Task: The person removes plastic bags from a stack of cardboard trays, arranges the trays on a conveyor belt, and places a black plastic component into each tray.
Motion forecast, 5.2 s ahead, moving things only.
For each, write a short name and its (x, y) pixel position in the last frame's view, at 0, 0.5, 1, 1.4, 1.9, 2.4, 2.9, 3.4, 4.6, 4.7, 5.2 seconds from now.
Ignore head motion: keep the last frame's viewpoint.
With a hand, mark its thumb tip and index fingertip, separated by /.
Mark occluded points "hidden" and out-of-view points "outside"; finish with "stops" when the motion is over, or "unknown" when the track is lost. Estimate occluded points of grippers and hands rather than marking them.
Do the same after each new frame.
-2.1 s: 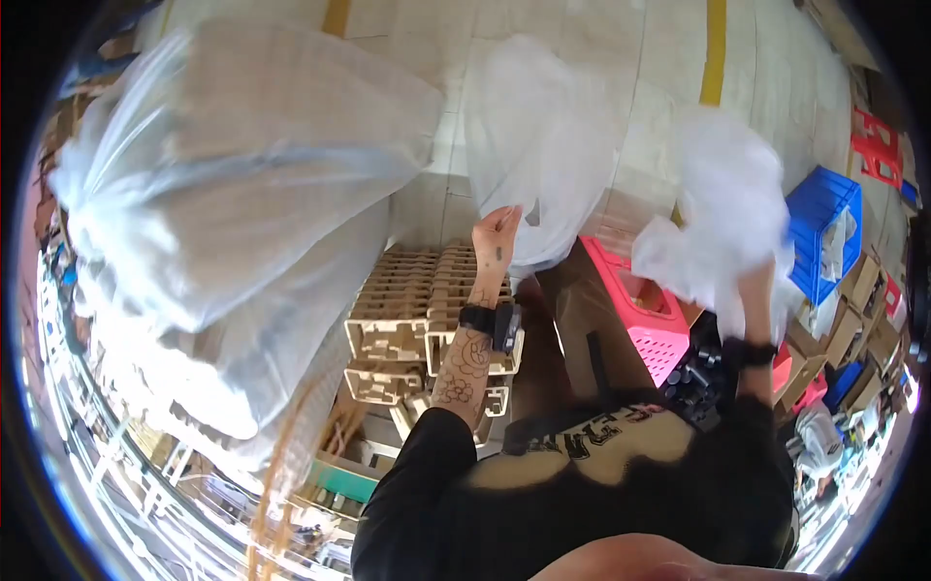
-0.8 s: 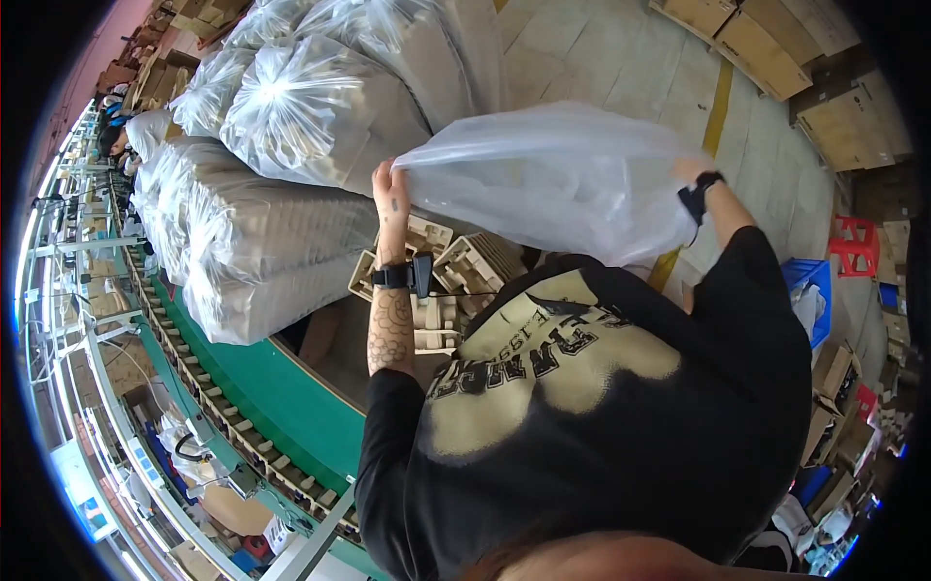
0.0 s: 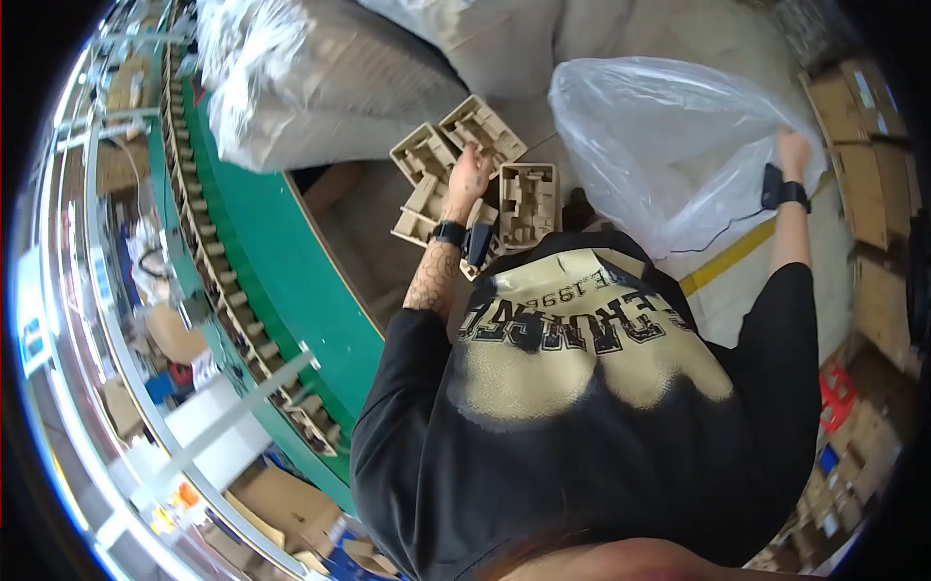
large clear plastic bag: (669, 153) (605, 126) stops
molded cardboard tray: (425, 212) (448, 222) (460, 206) (437, 364) (420, 450) (417, 489) (382, 473) (391, 434) (393, 447) stops
molded cardboard tray: (528, 203) (528, 203) (528, 203) (528, 203) hidden hidden hidden hidden (544, 213) (541, 218) (377, 337)
left hand: (489, 158)/(476, 144) (470, 241)/(451, 237) (457, 305)/(423, 310) (469, 401)/(449, 409) (443, 477)/(439, 477) (443, 516)/(452, 514) (439, 517)/(438, 512) (460, 481)/(442, 481) (543, 248)/(548, 249) (538, 256)/(543, 258) (363, 386)/(391, 379)
right hand: (777, 123)/(784, 135) (479, 195)/(485, 176) (479, 196)/(480, 198) (444, 340)/(448, 336) (396, 427)/(389, 419) (396, 463)/(383, 464) (361, 439)/(344, 436) (386, 412)/(369, 401) (569, 178)/(554, 170) (572, 181)/(558, 173) (428, 234)/(426, 207)

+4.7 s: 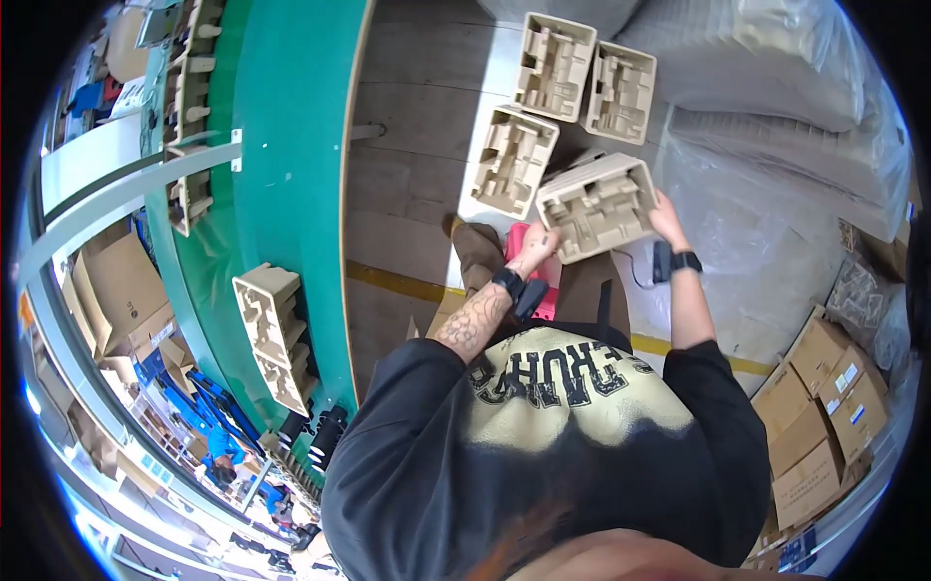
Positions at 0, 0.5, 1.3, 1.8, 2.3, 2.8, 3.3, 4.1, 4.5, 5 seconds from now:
molded cardboard tray: (599, 209) (232, 457) (145, 194) (103, 270) (236, 457) (250, 501) (278, 459) (264, 467) (284, 477) (296, 487)
molded cardboard tray: hidden hidden hidden hidden hidden hidden hidden hidden (286, 423) (292, 455)
left hand: (556, 230)/(554, 232) (308, 339)/(343, 312) (156, 201)/(169, 204) (147, 257)/(154, 270) (314, 426)/(308, 411) (309, 465)/(299, 460) (326, 418)/(329, 423) (300, 438)/(296, 438) (306, 406)/(317, 400) (308, 425)/(301, 415)
right hand: (646, 206)/(641, 185) (650, 247)/(645, 176) (174, 58)/(180, 48) (109, 130)/(112, 98) (243, 366)/(241, 343) (271, 404)/(256, 380) (306, 369)/(281, 350) (306, 367)/(282, 348) (321, 411)/(277, 416) (325, 411)/(284, 425)

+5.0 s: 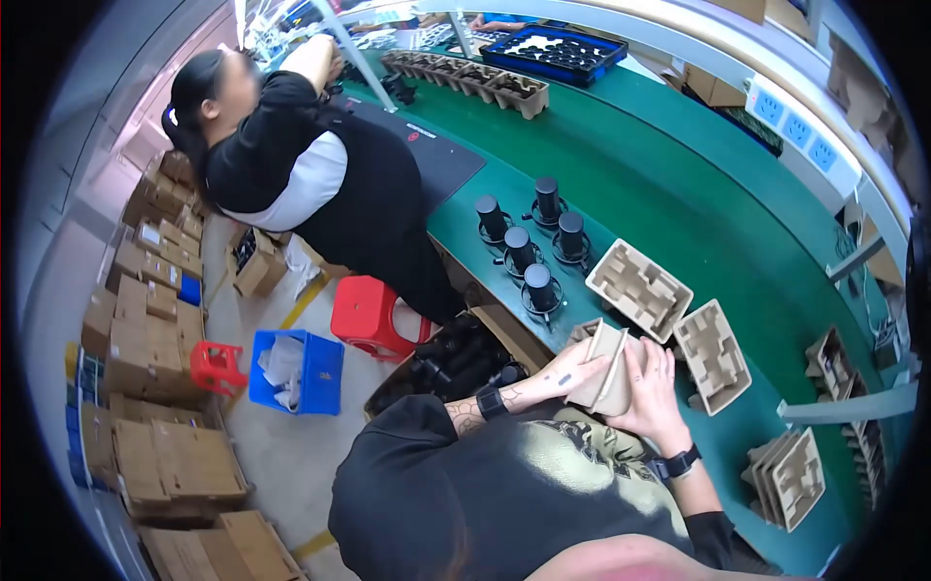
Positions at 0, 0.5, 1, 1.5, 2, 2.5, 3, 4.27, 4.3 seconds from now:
molded cardboard tray: (589, 363) (582, 354) (597, 357) (608, 337) (595, 338) (690, 458) (680, 437) (688, 392) (688, 392)
molded cardboard tray: (620, 375) (626, 375) (645, 385) (649, 372) (630, 351) (627, 344) stops
molded cardboard tray: (796, 476) (796, 476) (796, 476) (796, 476) (796, 476) (796, 476) (796, 476) (796, 506) (805, 500)
left hand: (604, 359)/(612, 342) (594, 349)/(601, 336) (595, 337)/(600, 327) (614, 329)/(614, 313) (579, 329)/(588, 293) (699, 478)/(707, 470) (700, 484)/(709, 476) (793, 476)/(790, 470) (796, 472)/(797, 465)
right hand: (614, 418)/(631, 342) (608, 421)/(636, 350) (615, 426)/(658, 359) (623, 413)/(676, 357) (622, 403)/(641, 367) (729, 429)/(724, 413) (718, 448)/(724, 435) (805, 525)/(810, 518) (810, 522)/(815, 513)

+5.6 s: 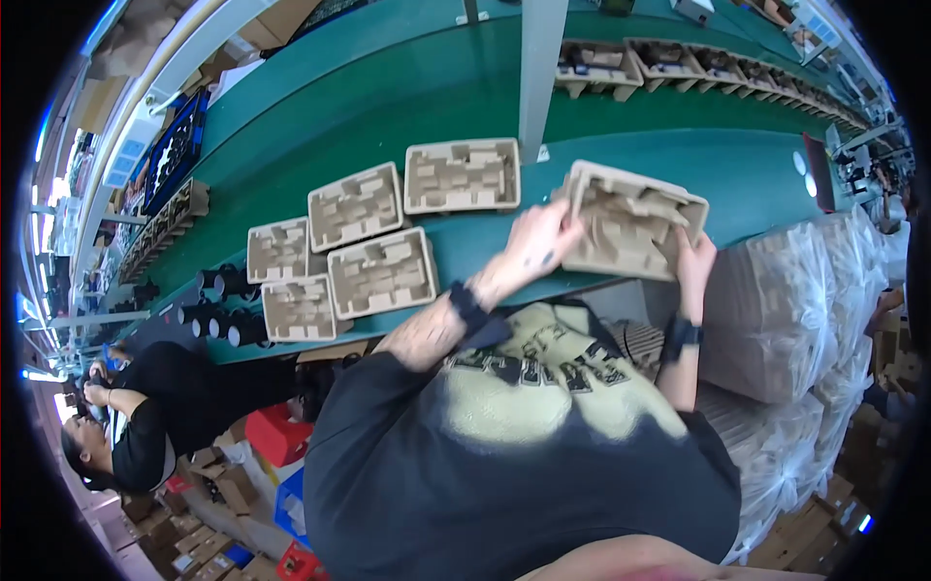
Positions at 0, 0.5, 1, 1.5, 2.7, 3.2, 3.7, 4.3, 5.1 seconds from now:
molded cardboard tray: (633, 221) (622, 217) (562, 219) (569, 234) (595, 252) (553, 249) (570, 222) (514, 259) (476, 250)
molded cardboard tray: hidden hidden (629, 242) (614, 252) (664, 263) (604, 262) (627, 266) (613, 180) (613, 180)
left hand: (582, 227)/(563, 224) (601, 222)/(583, 193) (599, 231)/(605, 217) (592, 243)/(592, 207) (520, 290)/(546, 291) (590, 257)/(595, 242) (575, 205)/(579, 203) (458, 273)/(457, 275) (487, 216)/(489, 189)
right hand: (685, 232)/(688, 222) (670, 228)/(675, 213) (633, 278)/(639, 211) (610, 290)/(620, 207) (672, 308)/(682, 217) (613, 300)/(629, 224) (639, 308)/(668, 238) (603, 240)/(618, 231) (586, 245)/(582, 236)

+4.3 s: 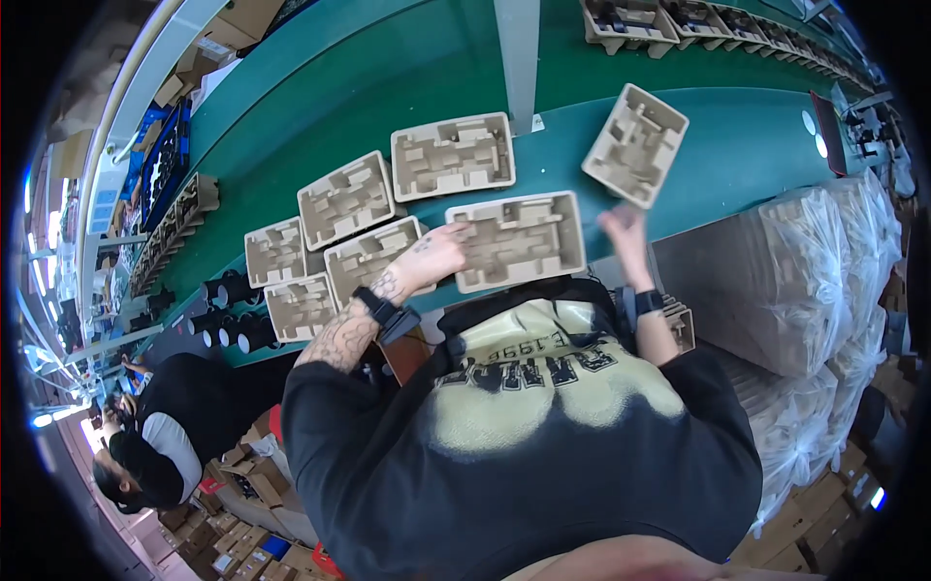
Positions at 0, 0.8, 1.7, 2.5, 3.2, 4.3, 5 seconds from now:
molded cardboard tray: (515, 240) (472, 233) (492, 230) stops
molded cardboard tray: hidden hidden (577, 340) (579, 345) (565, 348) (665, 335) (666, 175)
left hand: (457, 261)/(456, 262) (483, 197)/(482, 169) (515, 277)/(535, 256) (473, 317)/(494, 316) (530, 350)/(525, 354) (602, 331)/(594, 330) (596, 170)/(592, 186)
right hand: (607, 214)/(623, 203) (590, 219)/(585, 210) (550, 352)/(548, 352) (542, 356)/(537, 351) (604, 357)/(611, 350) (735, 331)/(738, 317) (742, 156)/(740, 132)

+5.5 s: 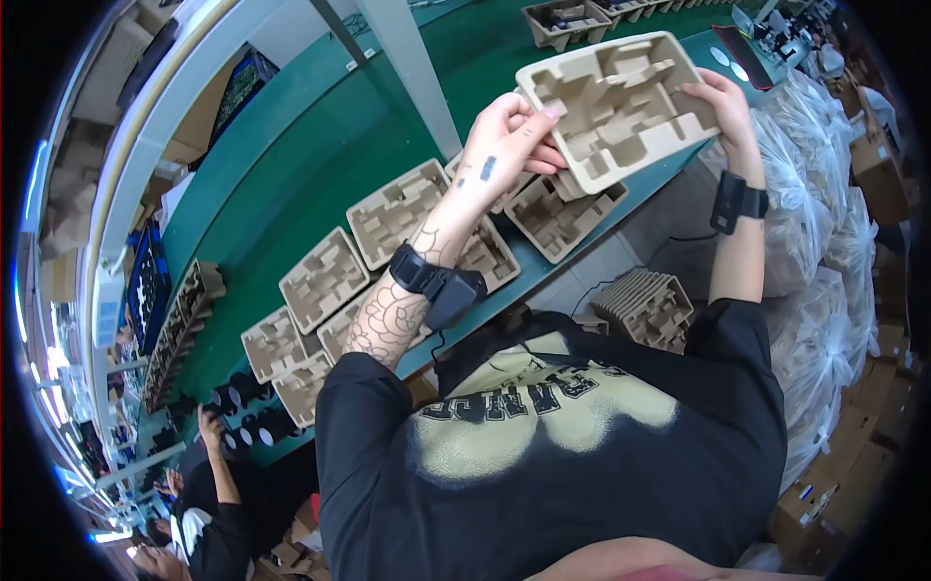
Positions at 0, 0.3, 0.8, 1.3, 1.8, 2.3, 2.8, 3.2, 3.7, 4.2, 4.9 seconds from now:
molded cardboard tray: (618, 109) (649, 77) (624, 83) (615, 68) (562, 49) (570, 78) (609, 59) (619, 60) (634, 63) (612, 11) (655, 79)
nested pair of cardboard trays: hidden hidden hidden (638, 105) (595, 53) (605, 103) (654, 66) (665, 75) (684, 90) (692, 111) (728, 87)
left hand: (552, 105)/(549, 127) (595, 61)/(580, 80) (579, 95)/(572, 98) (607, 76)/(589, 61) (587, 54)/(567, 28) (567, 52)/(540, 36) (654, 91)/(630, 67) (621, 62)/(614, 60) (617, 52)/(608, 50) outside/(590, 2) (726, 90)/(717, 88)
right hand: (684, 86)/(676, 76) (714, 69)/(710, 62) (667, 70)/(660, 63) (649, 81)/(640, 73) (632, 100)/(624, 86) (617, 73)/(612, 70) (666, 104)/(651, 42) (677, 114)/(668, 49) (692, 129)/(694, 67) (706, 152)/(711, 92) (742, 136)/(757, 81)

